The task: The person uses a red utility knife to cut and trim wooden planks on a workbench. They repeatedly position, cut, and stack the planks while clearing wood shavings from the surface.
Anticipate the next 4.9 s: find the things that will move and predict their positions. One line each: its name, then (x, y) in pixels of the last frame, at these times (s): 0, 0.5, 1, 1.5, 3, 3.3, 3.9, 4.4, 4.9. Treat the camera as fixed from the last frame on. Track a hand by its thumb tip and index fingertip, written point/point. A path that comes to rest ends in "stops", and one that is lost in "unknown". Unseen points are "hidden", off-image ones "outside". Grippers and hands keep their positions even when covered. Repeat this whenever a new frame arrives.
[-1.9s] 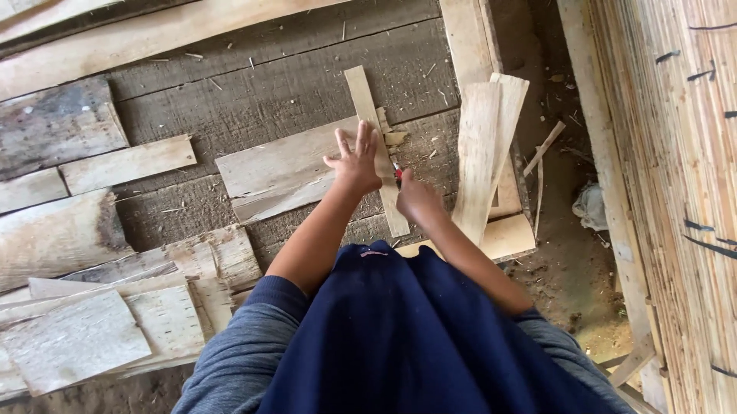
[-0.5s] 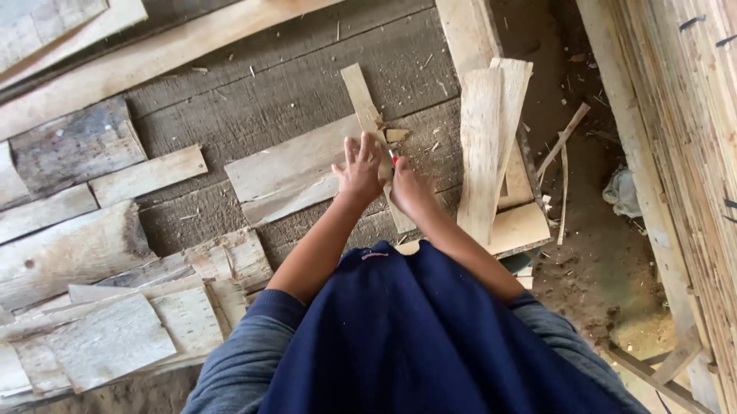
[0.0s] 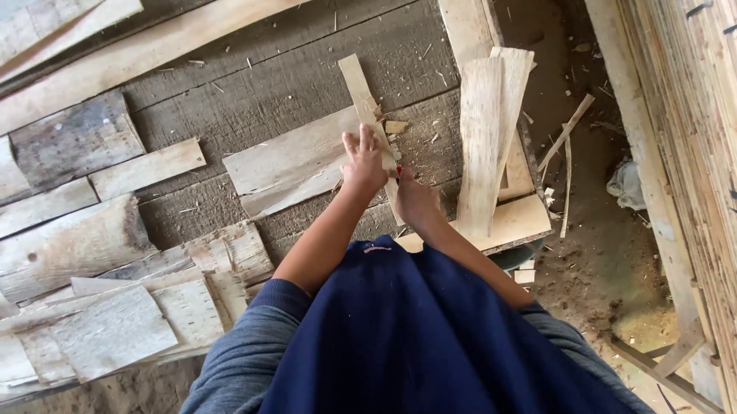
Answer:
red utility knife: (398, 171) (406, 189) (395, 160) (399, 168) (402, 158) (399, 160) (400, 175) (406, 186) (415, 174)
right hand: (408, 196)/(405, 184) (409, 212)/(410, 200) (398, 178)/(401, 169) (403, 189)/(403, 178) (409, 181)/(411, 165) (401, 179)/(405, 167) (408, 198)/(407, 180) (412, 200)/(413, 189) (413, 191)/(423, 174)

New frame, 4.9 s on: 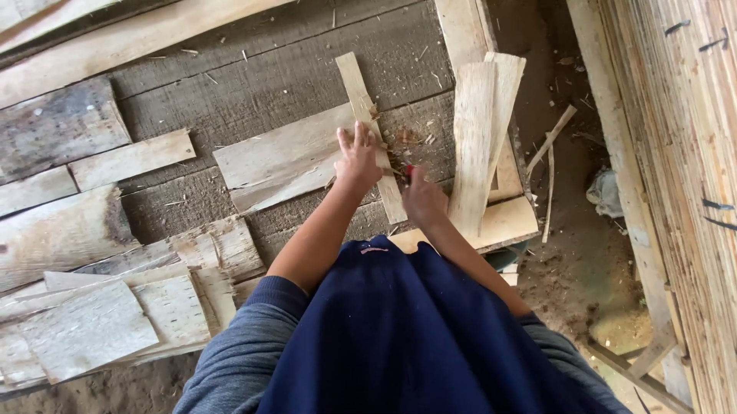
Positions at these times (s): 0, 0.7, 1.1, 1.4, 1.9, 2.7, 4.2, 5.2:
red utility knife: (409, 171) (399, 180) (396, 175) (397, 177) (402, 165) (390, 165) hidden (410, 198)
narrow straight wooden strip: (372, 138) (370, 138) (372, 138) (372, 138) (371, 138) (371, 137) (420, 122) (421, 121)
cracked brown-streaked veneer sheet: (296, 156) (295, 156) (296, 156) (294, 157) (295, 156) (293, 157) (301, 156) (328, 128)
left hand: (380, 174)/(370, 137) (380, 173)/(370, 135) (382, 173)/(369, 136) (380, 172)/(369, 136) (379, 173)/(369, 136) (379, 173)/(370, 136) (334, 150)/(322, 118) (357, 141)/(373, 136)
right hand: (407, 189)/(417, 172) (404, 197)/(406, 187) (403, 195)/(402, 186) (405, 198)/(406, 185) (401, 182)/(405, 178) (398, 185)/(398, 175) (417, 167)/(419, 145) (395, 157)/(381, 159)

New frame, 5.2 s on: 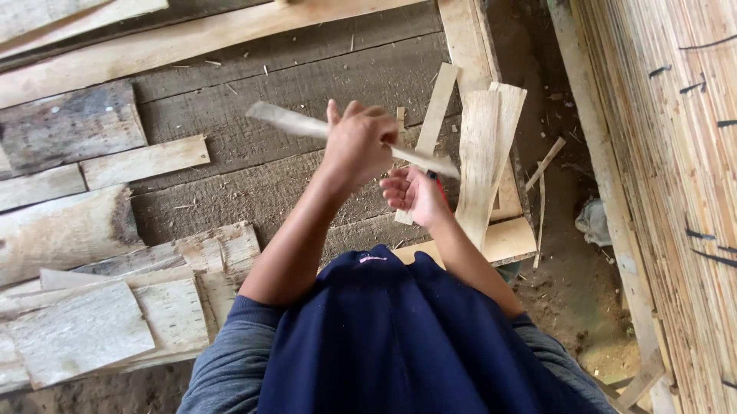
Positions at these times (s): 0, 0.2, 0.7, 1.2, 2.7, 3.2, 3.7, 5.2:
narrow straight wooden strip: (427, 140) (427, 140) (427, 140) (427, 140) (427, 140) (427, 140) (415, 143) (238, 123)
cracked brown-streaked veneer sheet: (351, 138) (403, 152) (388, 146) (333, 166) (332, 120) (303, 150) (300, 153) (240, 113)
left hand: (377, 151)/(393, 148) (372, 167)/(384, 163) (340, 157)/(353, 141) (304, 147)/(316, 141) (334, 195)/(329, 159) (338, 184)/(323, 149) (336, 167)/(320, 138) (242, 141)/(244, 121)
right hand: (407, 171)/(393, 172) (437, 155)/(410, 153) (388, 188)/(393, 172) (427, 180)/(421, 176) (412, 131)/(416, 128) (384, 141)/(389, 135) (416, 170)/(444, 149) (265, 144)/(268, 139)

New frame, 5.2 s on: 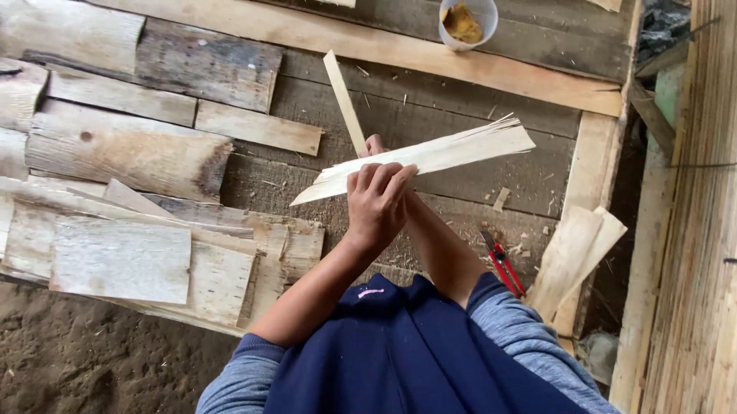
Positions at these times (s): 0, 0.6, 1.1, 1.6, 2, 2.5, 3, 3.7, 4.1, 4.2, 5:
narrow straight wooden strip: (357, 135) (393, 142) (446, 175) (483, 191) stops
cracked brown-streaked veneer sheet: (415, 159) (437, 162) (440, 174) (396, 174) (383, 107) (360, 99) stops
left hand: (400, 182)/(415, 169) (421, 177)/(440, 167) (430, 179)/(454, 163) (406, 157)/(422, 140) (393, 146)/(398, 114) (371, 142)/(361, 113) (364, 139)/(357, 112) stops
right hand: (360, 157)/(365, 155) (412, 157)/(410, 165) (442, 187)/(449, 186) (479, 190)/(489, 179) (451, 136)/(459, 132) (426, 120)/(437, 113) stops

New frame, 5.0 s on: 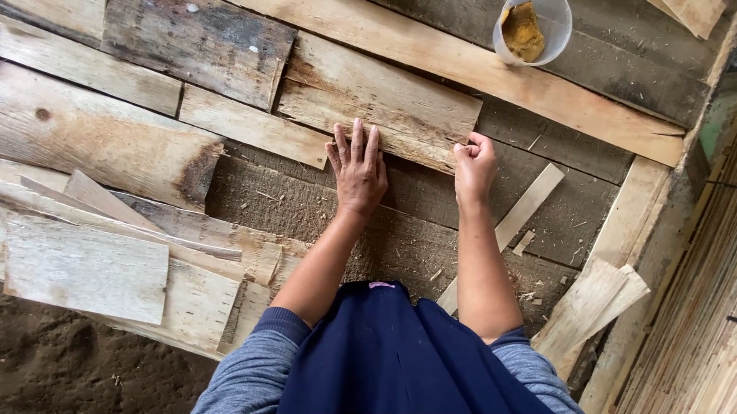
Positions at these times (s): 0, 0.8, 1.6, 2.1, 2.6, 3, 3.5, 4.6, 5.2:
left hand: (380, 156)/(376, 126) (384, 155)/(377, 126) (386, 154)/(377, 126) (387, 154)/(377, 125) (387, 154)/(376, 126) (389, 158)/(380, 131) (435, 280)/(447, 269) (366, 332)/(371, 327) (172, 311)/(161, 306)
right hand: (456, 146)/(468, 135) (456, 129)/(472, 106) (447, 113)/(467, 82) (465, 130)/(484, 108) (451, 139)/(474, 117) (484, 170)/(500, 152) (453, 288)/(481, 279) (374, 308)/(374, 301) (167, 280)/(164, 254)

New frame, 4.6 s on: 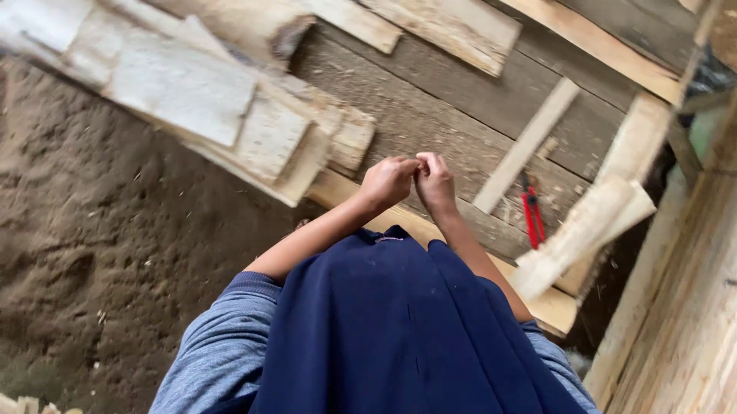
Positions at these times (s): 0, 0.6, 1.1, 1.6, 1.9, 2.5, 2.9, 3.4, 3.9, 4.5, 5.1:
short whitish veneer sheet with tan reverse: (182, 87) (182, 87) (175, 76) (191, 34) (317, 39) (372, 76) (363, 74) (359, 68) (364, 66) (357, 69) (358, 71)
left hand: (411, 173)/(415, 173) (244, 134)/(238, 126) (239, 132)/(233, 125) (216, 60)/(228, 59) (324, 88)/(328, 97) (367, 136)/(362, 136) (361, 140)/(363, 126) (365, 133)/(362, 120) (367, 140)/(363, 120) (356, 131)/(356, 113) (358, 135)/(357, 114)
right hand: (416, 168)/(419, 157) (250, 103)/(255, 77) (242, 94)/(252, 76) (269, 71)/(267, 66) (395, 89)/(412, 73) (418, 116)/(430, 107) (411, 106)/(422, 97) (409, 102)/(420, 94) (412, 101)/(423, 92) (405, 105)/(416, 97) (403, 103)/(416, 96)

